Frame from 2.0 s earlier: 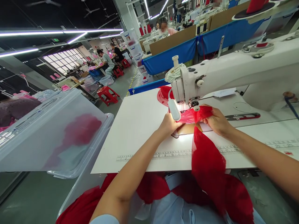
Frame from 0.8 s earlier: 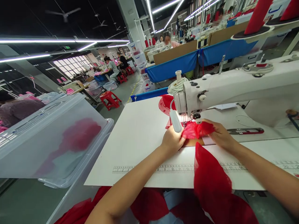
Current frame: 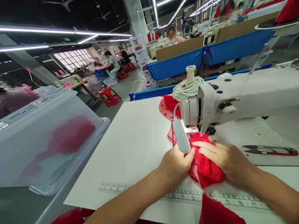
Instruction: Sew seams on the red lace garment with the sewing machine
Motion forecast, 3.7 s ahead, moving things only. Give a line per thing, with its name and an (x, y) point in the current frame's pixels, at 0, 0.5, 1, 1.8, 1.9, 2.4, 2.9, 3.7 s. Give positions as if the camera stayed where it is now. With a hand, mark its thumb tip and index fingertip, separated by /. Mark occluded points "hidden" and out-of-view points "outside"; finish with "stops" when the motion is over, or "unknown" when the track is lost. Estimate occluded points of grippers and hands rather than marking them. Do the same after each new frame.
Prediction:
left hand: (189, 154)/(190, 153) (180, 154)/(186, 155) (186, 155)/(192, 149) (186, 154)/(190, 152) (185, 154)/(189, 153) (180, 153)/(186, 154) (184, 154)/(189, 150) (183, 153)/(190, 149)
right hand: (209, 154)/(197, 153) (210, 154)/(199, 154) (211, 155)/(199, 154) (208, 151)/(196, 148) (209, 151)/(197, 150) (208, 151)/(196, 149) (210, 150)/(200, 151) (210, 147)/(208, 158)

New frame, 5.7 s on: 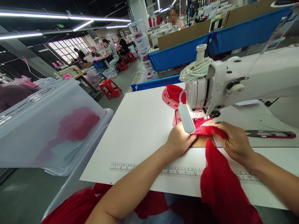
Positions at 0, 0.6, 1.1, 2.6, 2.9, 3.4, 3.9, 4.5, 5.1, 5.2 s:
red lace garment piece: (200, 128) (200, 135) (200, 134) (200, 132) (199, 132) (198, 132) (199, 131) stops
left hand: (194, 134)/(191, 138) (190, 142)/(193, 140) (212, 160)/(194, 138) (210, 159)/(195, 133) (210, 159)/(194, 133) (208, 159)/(194, 133) (208, 160)/(195, 133) (208, 162)/(195, 132) (210, 164)/(197, 132) (211, 164)/(196, 132)
right hand: (210, 130)/(207, 131) (218, 144)/(208, 147) (214, 146)/(208, 150) unknown

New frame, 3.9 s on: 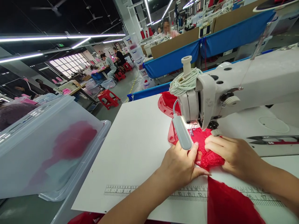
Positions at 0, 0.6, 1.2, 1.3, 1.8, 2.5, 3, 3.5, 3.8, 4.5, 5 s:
red lace garment piece: (200, 142) (200, 141) (200, 139) (200, 140) (199, 138) stops
stack of red mesh fabric panels: (229, 203) (229, 203) (229, 203) (229, 203) (229, 203) (229, 203) (226, 199) (224, 201) (223, 202) (224, 202) (223, 198)
left hand: (214, 177)/(195, 144) (214, 181)/(196, 143) (217, 184)/(197, 144) (217, 184)/(197, 143) (213, 180)/(195, 141) (186, 147)/(193, 150) (197, 148)/(189, 154) (195, 142)/(192, 154) (196, 148)/(192, 155) (197, 148)/(191, 155) (187, 155)/(191, 163)
right hand: (217, 152)/(209, 153) (227, 155)/(210, 152) (226, 153)/(212, 151) (226, 153)/(211, 150) (223, 151)/(210, 149) (209, 148)/(200, 146) (205, 144)/(204, 151) (208, 146)/(200, 143) (209, 147)/(200, 147) (206, 147)/(203, 149) (214, 148)/(206, 150)

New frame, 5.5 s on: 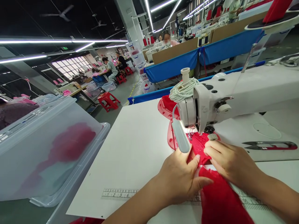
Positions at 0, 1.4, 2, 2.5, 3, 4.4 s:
red lace garment piece: (196, 143) (195, 142) (195, 141) (195, 140) (194, 140) (175, 127)
left hand: (212, 180)/(196, 164) (216, 187)/(194, 153) (220, 196)/(196, 151) (215, 186)/(194, 149) (217, 185)/(194, 153) (219, 185)/(197, 151)
right hand: (216, 153)/(209, 159) (214, 149)/(212, 158) (214, 148)/(208, 154) (214, 148)/(205, 150) (212, 147)/(204, 149) (209, 154)/(199, 154)

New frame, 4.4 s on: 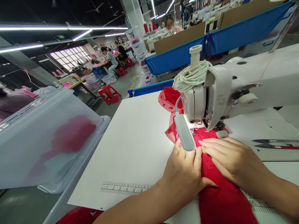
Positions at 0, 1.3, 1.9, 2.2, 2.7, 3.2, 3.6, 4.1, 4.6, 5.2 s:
red lace garment piece: (178, 121) (174, 119) (174, 118) (174, 117) (173, 115) (173, 114) (174, 112) (174, 111) (171, 104) (160, 140)
stack of red mesh fabric panels: (223, 199) (221, 196) (217, 193) (215, 192) (215, 191) (215, 189) (211, 188) (209, 188) (210, 177) (216, 194)
left hand: (223, 185)/(201, 148) (206, 169)/(202, 153) (191, 160)/(199, 150) (191, 157)/(198, 149) (188, 154)/(195, 150) (189, 153)/(195, 149) (190, 151)/(195, 148) (187, 149)/(196, 148) (178, 119)/(183, 112) (167, 128)/(163, 128)
right hand: (215, 151)/(203, 151) (215, 151)/(201, 150) (214, 148)/(200, 147) (215, 147)/(199, 145) (214, 145)/(198, 142) (214, 145)/(200, 144) (214, 144)/(202, 146) (216, 144)/(203, 146) (218, 136)/(205, 133) (212, 150)/(200, 150)

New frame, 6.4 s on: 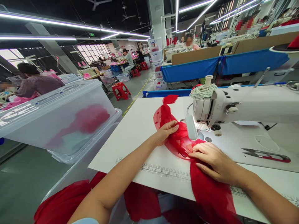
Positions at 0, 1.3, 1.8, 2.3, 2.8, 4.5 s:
red lace garment piece: (175, 134) (176, 114) stops
stack of red mesh fabric panels: (212, 190) (209, 181) (212, 181) (210, 182) (215, 187) (220, 174)
left hand: (182, 126)/(179, 128) (169, 116)/(172, 111) (203, 178)/(189, 164) (199, 172)/(187, 184) (211, 182)/(195, 192) (201, 170)/(204, 176)
right hand: (197, 161)/(189, 158) (216, 137)/(216, 143) (215, 143)/(212, 146) (225, 163)/(226, 169) (218, 172)/(218, 173) (224, 161)/(225, 159)

